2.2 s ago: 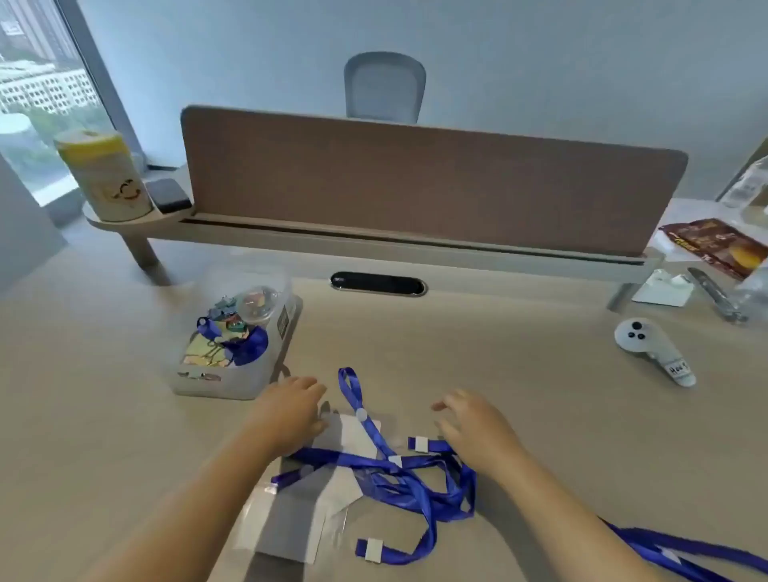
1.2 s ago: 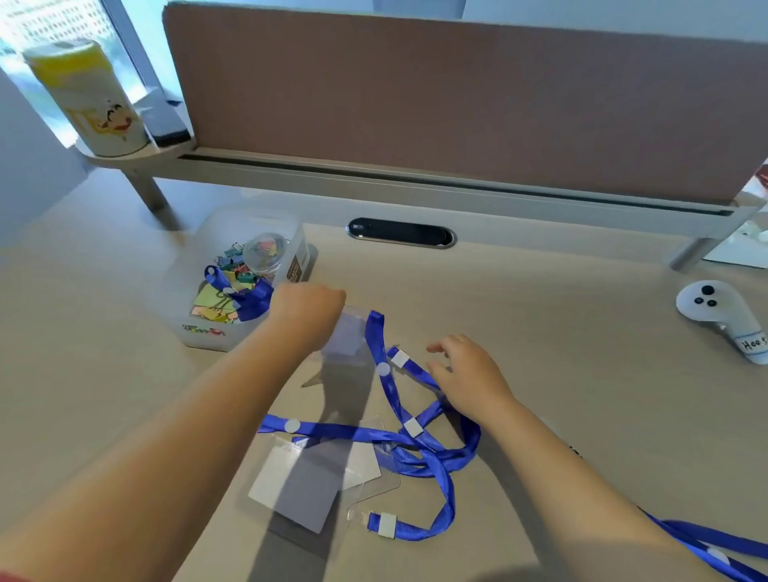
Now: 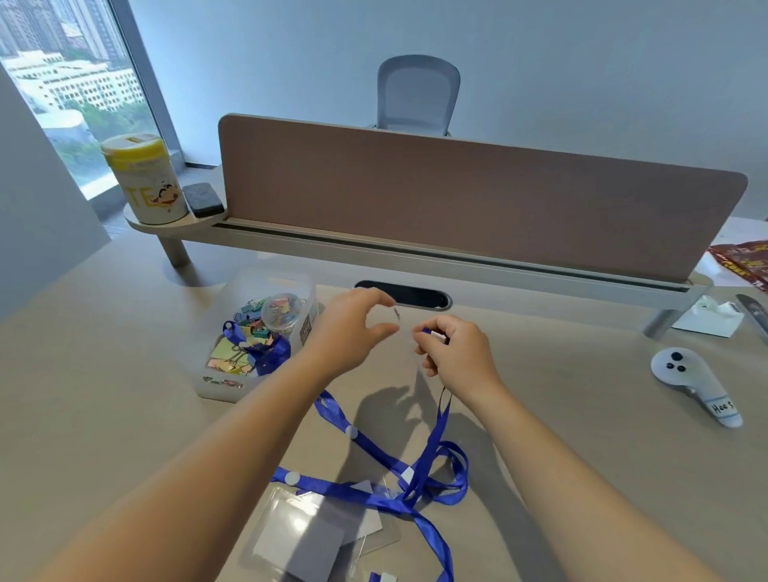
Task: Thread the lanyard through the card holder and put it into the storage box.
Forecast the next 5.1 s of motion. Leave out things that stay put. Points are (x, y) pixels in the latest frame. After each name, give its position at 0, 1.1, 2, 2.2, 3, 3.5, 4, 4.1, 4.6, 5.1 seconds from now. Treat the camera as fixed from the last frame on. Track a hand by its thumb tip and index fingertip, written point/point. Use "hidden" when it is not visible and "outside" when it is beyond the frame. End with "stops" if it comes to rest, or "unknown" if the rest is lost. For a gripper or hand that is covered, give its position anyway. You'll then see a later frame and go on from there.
clear card holder with white card: (394, 313) (376, 377) (408, 308) (382, 311) (404, 231) (386, 247) (381, 251) (389, 261) (417, 261) (397, 241)
blue lanyard: (434, 442) (449, 436) (432, 371) (435, 363) (452, 304) (460, 308) (467, 317) (473, 321) (461, 325) (449, 309)
left hand: (397, 318)/(394, 292) (393, 337)/(404, 318) (408, 249)/(404, 247) (396, 261)/(386, 268) (397, 150)/(405, 157) (379, 176)/(387, 188) (393, 188)/(395, 197) (395, 191)/(395, 196) (385, 185)/(402, 193) (382, 202)/(394, 161)
right hand: (418, 326)/(407, 331) (404, 343)/(398, 352) (410, 259)/(406, 272) (403, 249)/(399, 272) (398, 148)/(403, 167) (386, 181)/(399, 200) (391, 197)/(394, 215) (393, 200)/(397, 216) (398, 180)/(398, 199) (402, 174)/(394, 176)

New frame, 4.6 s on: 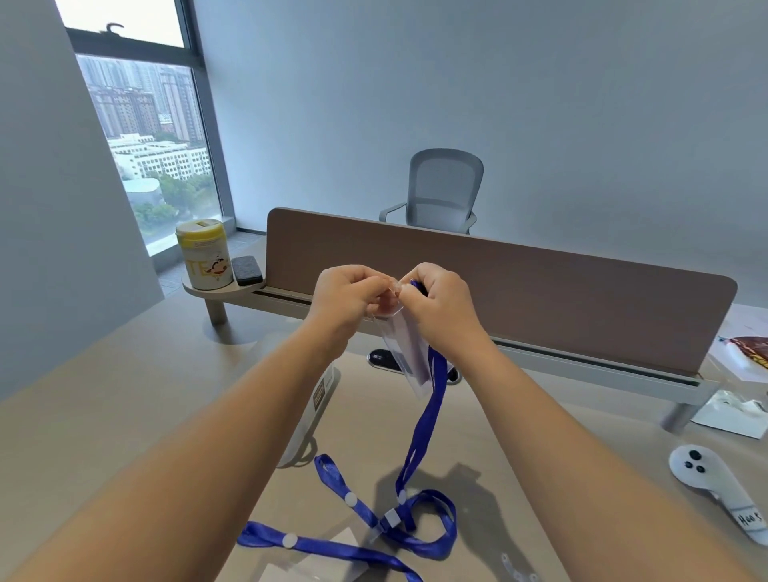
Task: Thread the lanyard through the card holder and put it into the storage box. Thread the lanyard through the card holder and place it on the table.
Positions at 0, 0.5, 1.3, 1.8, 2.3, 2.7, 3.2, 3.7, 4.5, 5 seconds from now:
clear card holder with white card: (407, 346) (393, 327) (338, 310) (334, 339) (331, 344) (285, 353) (204, 345) (287, 337) (475, 503) (477, 463)
blue lanyard: (430, 406) (425, 393) (382, 348) (417, 424) (422, 434) (352, 397) (270, 368) (271, 392) stops
left hand: (388, 281)/(400, 289) (385, 293)/(398, 262) (319, 308)/(336, 293) (323, 336)/(335, 321) (317, 340)/(328, 326) (276, 327)/(284, 316) (195, 316)/(204, 307) (277, 319)/(293, 308) (455, 489)/(479, 488) (462, 453)/(484, 443)
right hand: (398, 278)/(396, 294) (403, 272)/(395, 275) (407, 237)/(395, 247) (393, 426)/(377, 426) (379, 452)/(384, 444) (351, 391)/(352, 398) (269, 349)/(264, 351) (346, 365)/(346, 360) outside (574, 484)/(566, 481)

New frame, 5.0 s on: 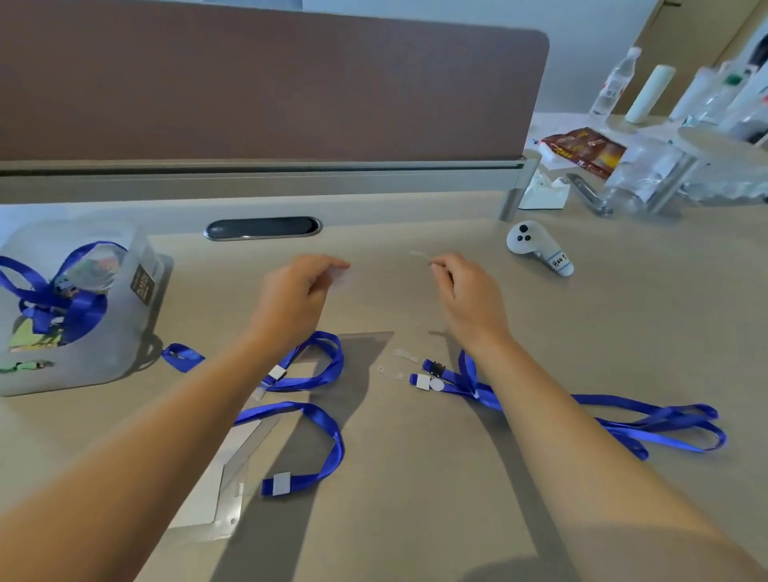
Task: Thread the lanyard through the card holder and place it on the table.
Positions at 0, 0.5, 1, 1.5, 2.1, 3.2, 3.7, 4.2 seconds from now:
clear card holder with white card: (340, 277) (262, 379) (208, 455) (181, 446) (143, 411) (125, 460) (138, 463) (120, 465)
blue lanyard with white buckle: (564, 406) (389, 474) outside outside outside (185, 571) (162, 570) (154, 570)
left hand: (321, 271)/(343, 256) (243, 312)/(266, 275) (183, 375)/(206, 340) (175, 384)/(185, 342) (137, 378)/(159, 327) (147, 356)/(151, 372) (145, 342)/(154, 359) (125, 342)/(134, 364)
right hand: (433, 260)/(427, 265) (358, 305)/(338, 316) (253, 366)/(244, 421) (228, 368)/(218, 422) (181, 340)/(167, 404) (145, 371)/(136, 385) (136, 356)/(125, 389) (124, 351)/(103, 389)

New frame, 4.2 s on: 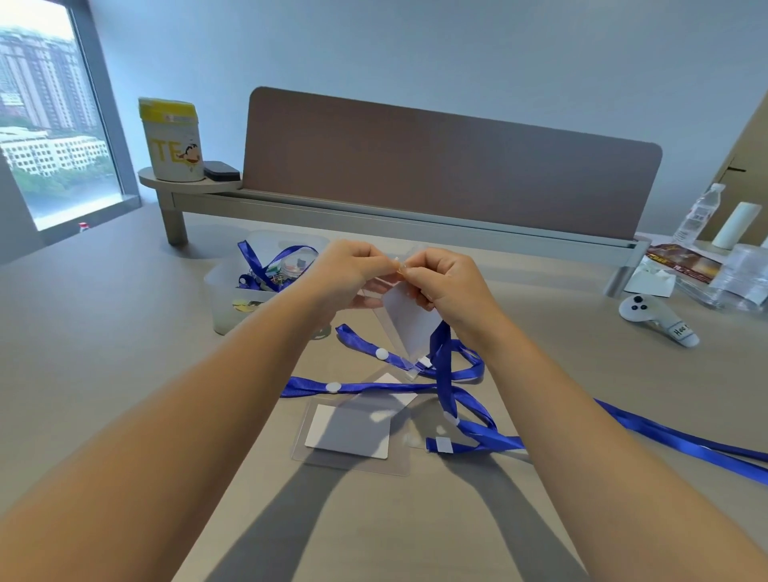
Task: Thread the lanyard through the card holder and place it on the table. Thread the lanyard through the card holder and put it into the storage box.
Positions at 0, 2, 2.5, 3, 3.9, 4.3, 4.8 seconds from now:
clear card holder with white card: (410, 319) (395, 233) (389, 273) (399, 288) (384, 301) stops
blue lanyard with white buckle: (390, 388) (390, 388) (390, 388) (390, 388) (450, 394) (422, 322) (495, 418)
blue lanyard with white buckle: (445, 384) (557, 261) (514, 289) (510, 294) (531, 333) stops
left hand: (403, 257)/(404, 273) (399, 244)/(407, 250) (395, 284)/(399, 286) (401, 287)/(386, 294) (370, 364)/(363, 363) (383, 298)/(384, 298) (387, 430)/(382, 389)
right hand: (400, 263)/(391, 278) (582, 267)/(588, 253) (525, 296)/(534, 297) (526, 306)/(531, 305) (431, 363)/(428, 350) (405, 330)/(401, 358) (491, 332)/(492, 350)

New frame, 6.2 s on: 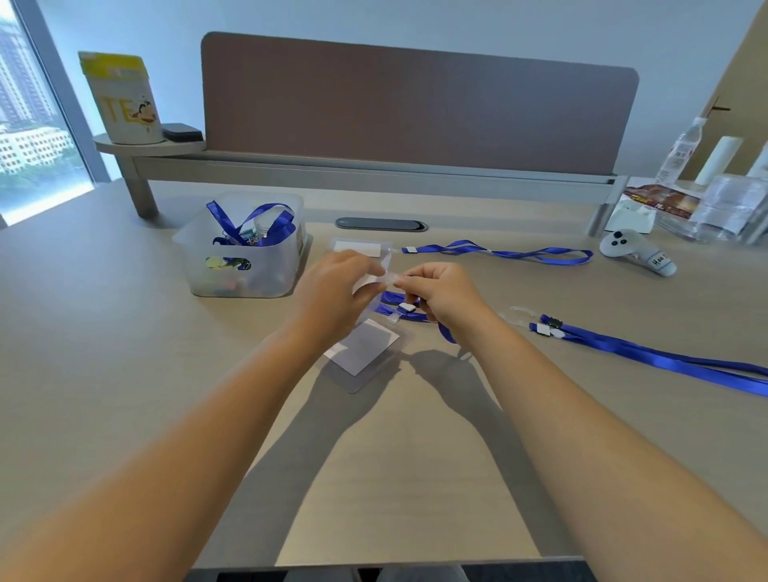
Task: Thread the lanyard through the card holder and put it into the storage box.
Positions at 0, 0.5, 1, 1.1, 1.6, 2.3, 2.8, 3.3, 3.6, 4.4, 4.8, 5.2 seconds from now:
blue lanyard with white buckle: (444, 328) (421, 304) (423, 311) (429, 316) (436, 324) (441, 313) (470, 317) (489, 324) (434, 302) (447, 253) (271, 163) (236, 215)
clear card holder with white card: (370, 294) (371, 307) (374, 309) (379, 305) (384, 287) (376, 269) (374, 234) (379, 265) (379, 261) (331, 240) (180, 223) (152, 221)
left hand: (383, 273)/(379, 260) (374, 281)/(364, 277) (367, 275)/(359, 271) (375, 265)/(363, 267) (368, 209)/(373, 214) (369, 235)/(374, 225) (348, 252)/(356, 241) (379, 251)/(383, 243) (374, 249)/(372, 253) (315, 230)/(320, 224) (156, 213)/(167, 207) (115, 213)/(128, 208)
right hand: (397, 277)/(391, 286) (391, 262)/(383, 270) (383, 252)/(379, 266) (385, 248)/(380, 259) (387, 227)/(379, 238) (402, 237)/(398, 245) (405, 253)/(404, 265) (464, 282)/(456, 284) (443, 307)/(436, 309) (433, 207)/(431, 215) (283, 141)/(282, 141) (258, 206)/(259, 206)

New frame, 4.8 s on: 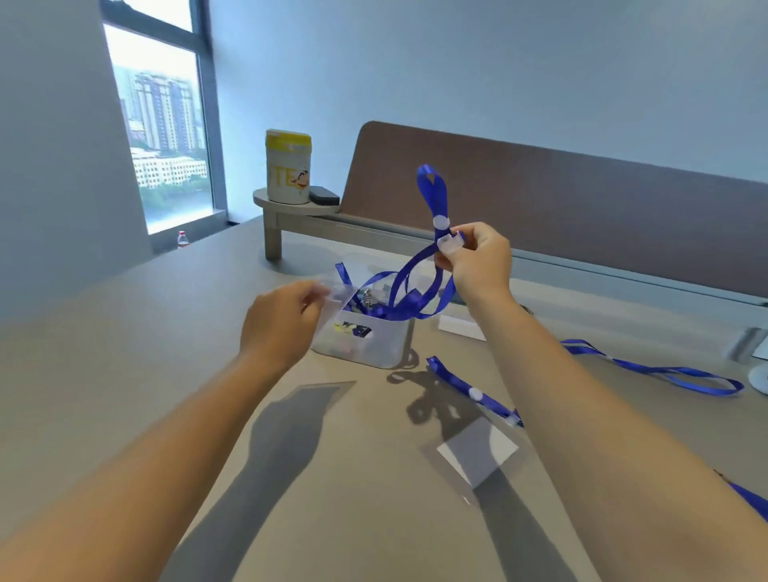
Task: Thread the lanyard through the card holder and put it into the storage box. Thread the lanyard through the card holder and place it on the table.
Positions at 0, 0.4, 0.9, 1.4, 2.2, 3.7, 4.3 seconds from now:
blue lanyard with white buckle: (430, 254) (366, 284) (386, 296) stops
clear card holder with white card: (329, 292) (296, 279) (356, 290) (583, 409) (611, 405) (559, 408) (590, 365)
blue lanyard with white buckle: (746, 497) (746, 497) (746, 497) outside outside outside outside
left hand: (322, 286)/(326, 279) (280, 275)/(287, 269) (344, 285)/(347, 278) (573, 407)/(571, 402) (607, 397)/(606, 383) (573, 370)/(567, 350) (555, 377)/(588, 356)
right hand: (445, 235)/(443, 235) (388, 278)/(387, 277) (443, 295)/(424, 283) (733, 492)/(711, 492) (716, 442)/(707, 457) (618, 374)/(624, 403) (619, 347)/(603, 384)

